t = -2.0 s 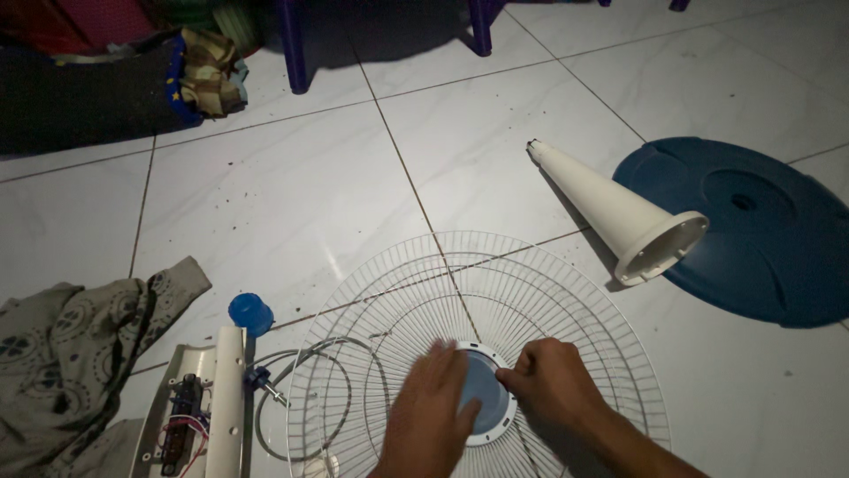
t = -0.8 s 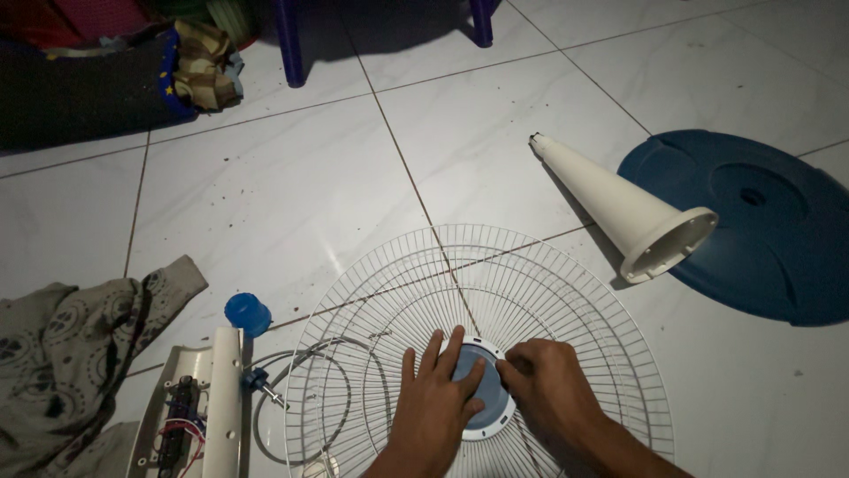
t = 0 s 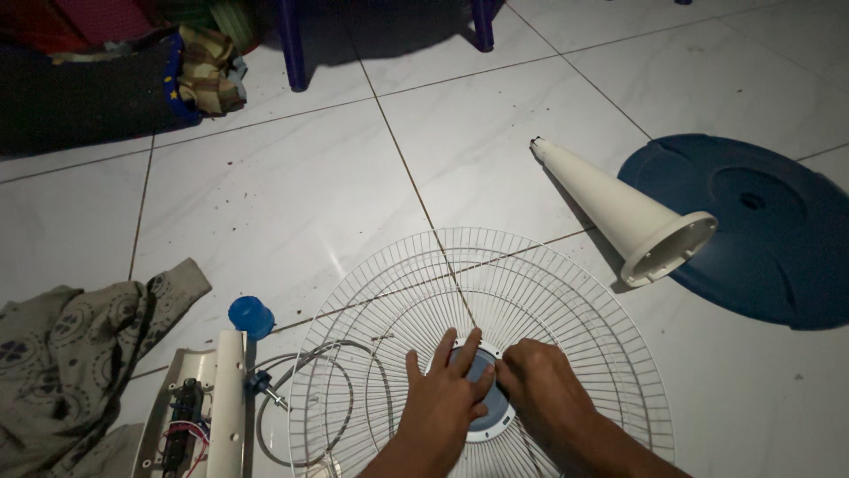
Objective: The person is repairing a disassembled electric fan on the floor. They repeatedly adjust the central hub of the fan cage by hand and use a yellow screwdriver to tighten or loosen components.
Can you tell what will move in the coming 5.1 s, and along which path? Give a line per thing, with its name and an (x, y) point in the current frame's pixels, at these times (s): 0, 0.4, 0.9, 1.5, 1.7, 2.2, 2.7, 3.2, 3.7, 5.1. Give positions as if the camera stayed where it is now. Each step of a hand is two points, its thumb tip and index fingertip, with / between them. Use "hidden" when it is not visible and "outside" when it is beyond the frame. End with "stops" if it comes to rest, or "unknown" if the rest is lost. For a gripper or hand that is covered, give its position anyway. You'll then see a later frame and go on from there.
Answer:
left hand: (483, 413)/(492, 371) (484, 414)/(491, 369) (483, 417)/(488, 371) (465, 455)/(463, 351) (466, 455)/(464, 346) (463, 456)/(461, 323) (433, 323)/(455, 339) (454, 331)/(472, 346) (488, 406)/(475, 360) (499, 419)/(487, 364)
right hand: (501, 367)/(516, 379) (495, 370)/(509, 369) (494, 363)/(504, 371) (488, 389)/(504, 369) (488, 440)/(495, 362) (530, 340)/(523, 346) (489, 322)/(486, 321) (510, 317)/(509, 330) (509, 345)/(510, 345) (514, 369)/(510, 347)

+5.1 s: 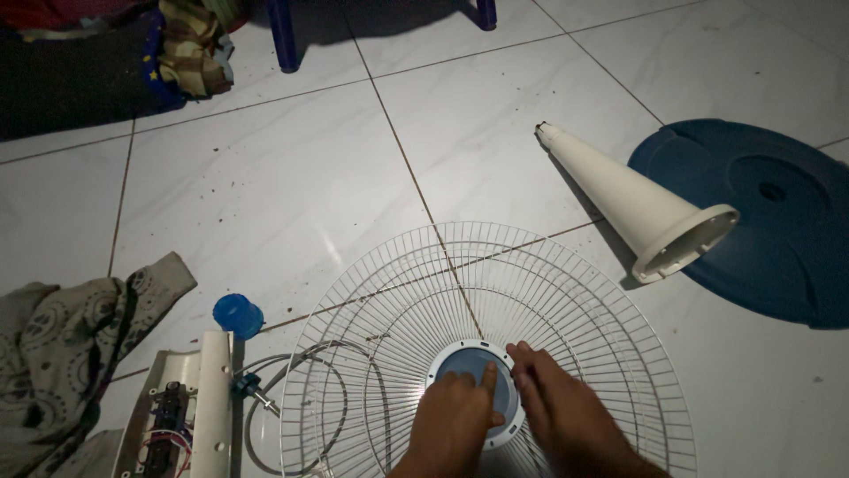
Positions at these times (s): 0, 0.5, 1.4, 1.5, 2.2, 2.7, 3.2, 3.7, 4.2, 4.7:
left hand: (501, 426)/(489, 367) (502, 426)/(490, 369) (507, 411)/(487, 369) (516, 409)/(485, 359) (529, 429)/(488, 363) (531, 442)/(488, 362) (532, 434)/(489, 359) (525, 432)/(486, 360) (522, 430)/(487, 359) (513, 417)/(484, 361)
right hand: (519, 376)/(514, 352) (502, 357)/(512, 354) (514, 362)/(523, 359) (518, 366)/(527, 361) (513, 359)/(515, 353) (504, 341)/(504, 339) (513, 372)/(525, 370) (509, 370)/(515, 359) stops

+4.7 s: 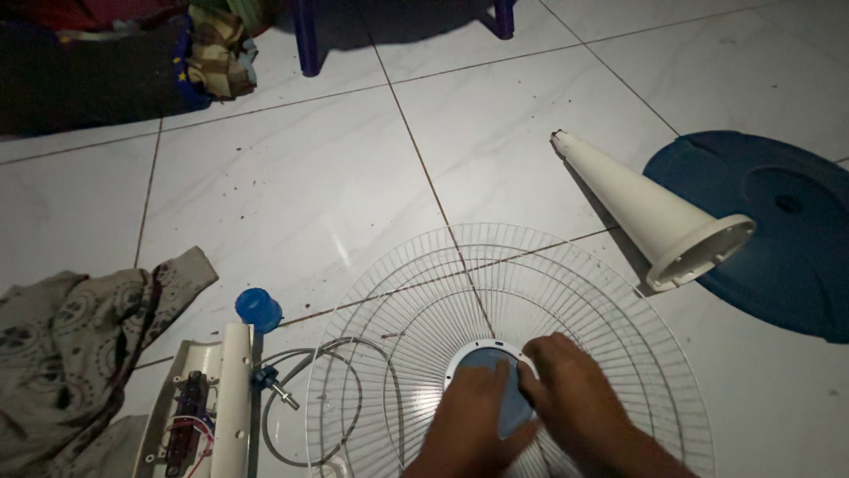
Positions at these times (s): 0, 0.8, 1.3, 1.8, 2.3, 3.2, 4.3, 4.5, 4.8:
left hand: (525, 416)/(497, 360) (451, 378)/(440, 367) (503, 415)/(497, 380) (513, 409)/(504, 393) (521, 419)/(510, 374) (520, 411)/(511, 369) (526, 412)/(516, 370) (527, 413)/(513, 374) (525, 418)/(519, 379)
right hand: (519, 369)/(528, 353) (520, 378)/(543, 378) (524, 401)/(553, 403) (511, 382)/(551, 386) (531, 390)/(552, 385) (535, 393)/(557, 398) (521, 369)/(551, 386) (526, 374)/(552, 376) (537, 387)/(560, 398)

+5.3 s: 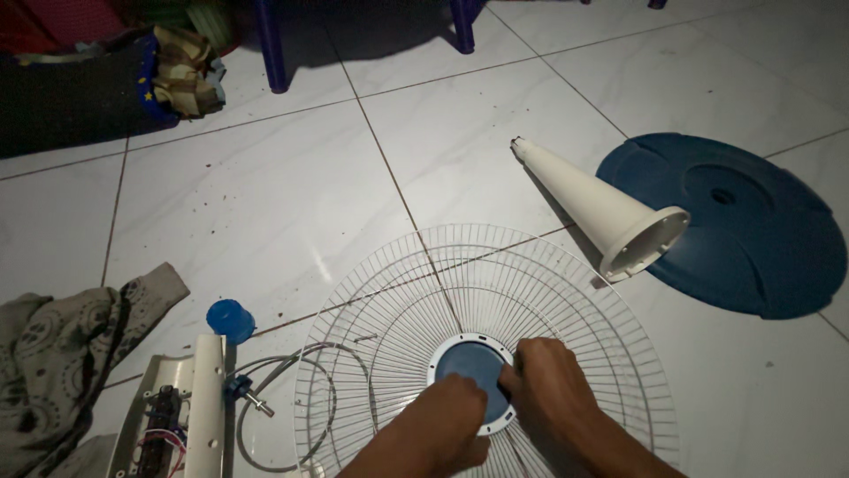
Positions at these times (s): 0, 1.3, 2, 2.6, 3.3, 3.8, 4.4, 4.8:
white wire fan cage with blue hub: (472, 384) (478, 381) (480, 383) (469, 404) stops
left hand: (481, 447)/(471, 420) (482, 403)/(481, 372) (481, 405)/(482, 372) (484, 418)/(483, 382) (489, 421)/(479, 385) (491, 422)/(481, 376) (492, 413)/(478, 385) (492, 421)/(479, 390)
right hand: (505, 373)/(522, 381) (503, 360)/(524, 368) (505, 358)/(525, 364) (512, 397)/(530, 397) (502, 395)/(522, 390) (507, 413)/(532, 412) (503, 394)/(521, 395) (495, 386)/(518, 391)

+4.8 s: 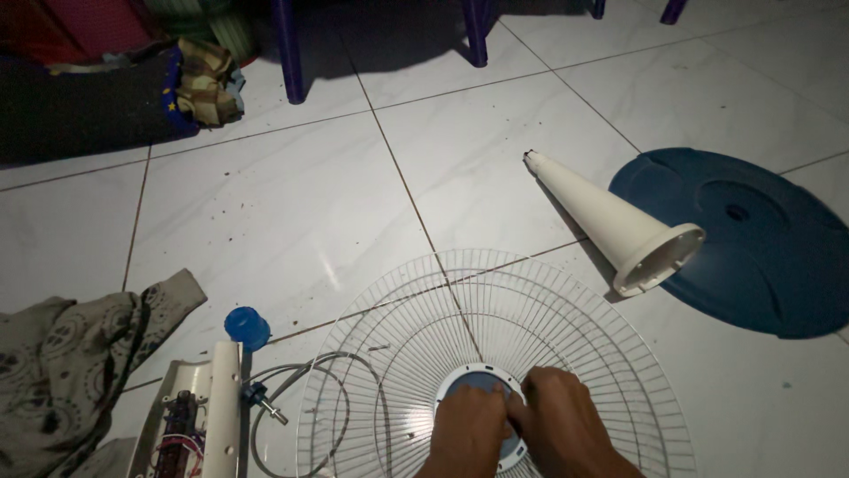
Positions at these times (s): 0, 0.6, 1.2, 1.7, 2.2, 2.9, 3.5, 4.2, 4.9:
left hand: (505, 432)/(493, 400) (509, 436)/(496, 390) (506, 436)/(495, 387) (505, 439)/(499, 359) (508, 439)/(494, 361) (507, 434)/(501, 389) (507, 432)/(500, 386) (509, 433)/(487, 378) (508, 432)/(497, 387)
right hand: (510, 397)/(533, 403) (517, 399)/(535, 407) (553, 372)/(537, 366) (526, 378)/(528, 380) (521, 374)/(525, 379) (512, 363)/(521, 372) (508, 358)/(511, 362) (533, 358)/(523, 367) (508, 393)/(537, 411)

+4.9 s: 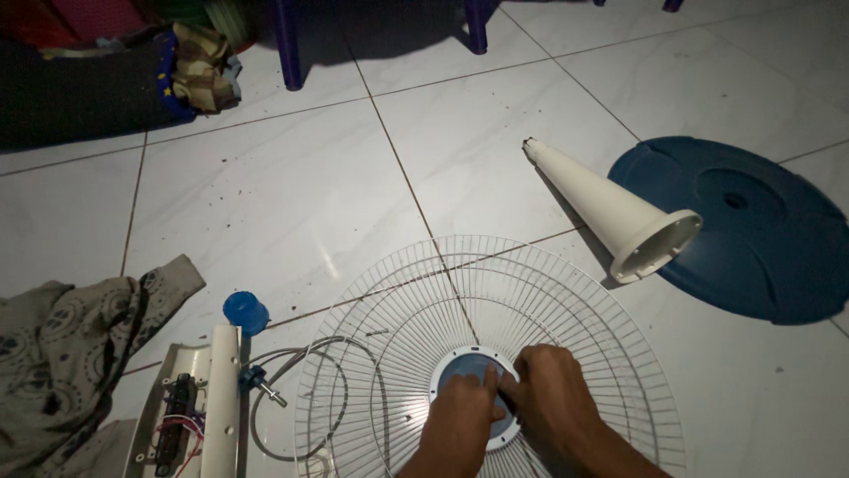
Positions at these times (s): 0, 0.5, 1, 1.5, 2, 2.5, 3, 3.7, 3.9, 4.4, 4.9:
left hand: (501, 416)/(491, 372) (502, 416)/(489, 369) (503, 416)/(489, 370) (502, 416)/(491, 368) (502, 418)/(491, 369) (501, 415)/(492, 367) (503, 419)/(493, 368) (502, 416)/(491, 370) (503, 414)/(489, 384) (502, 412)/(491, 373) (454, 382)/(443, 359)

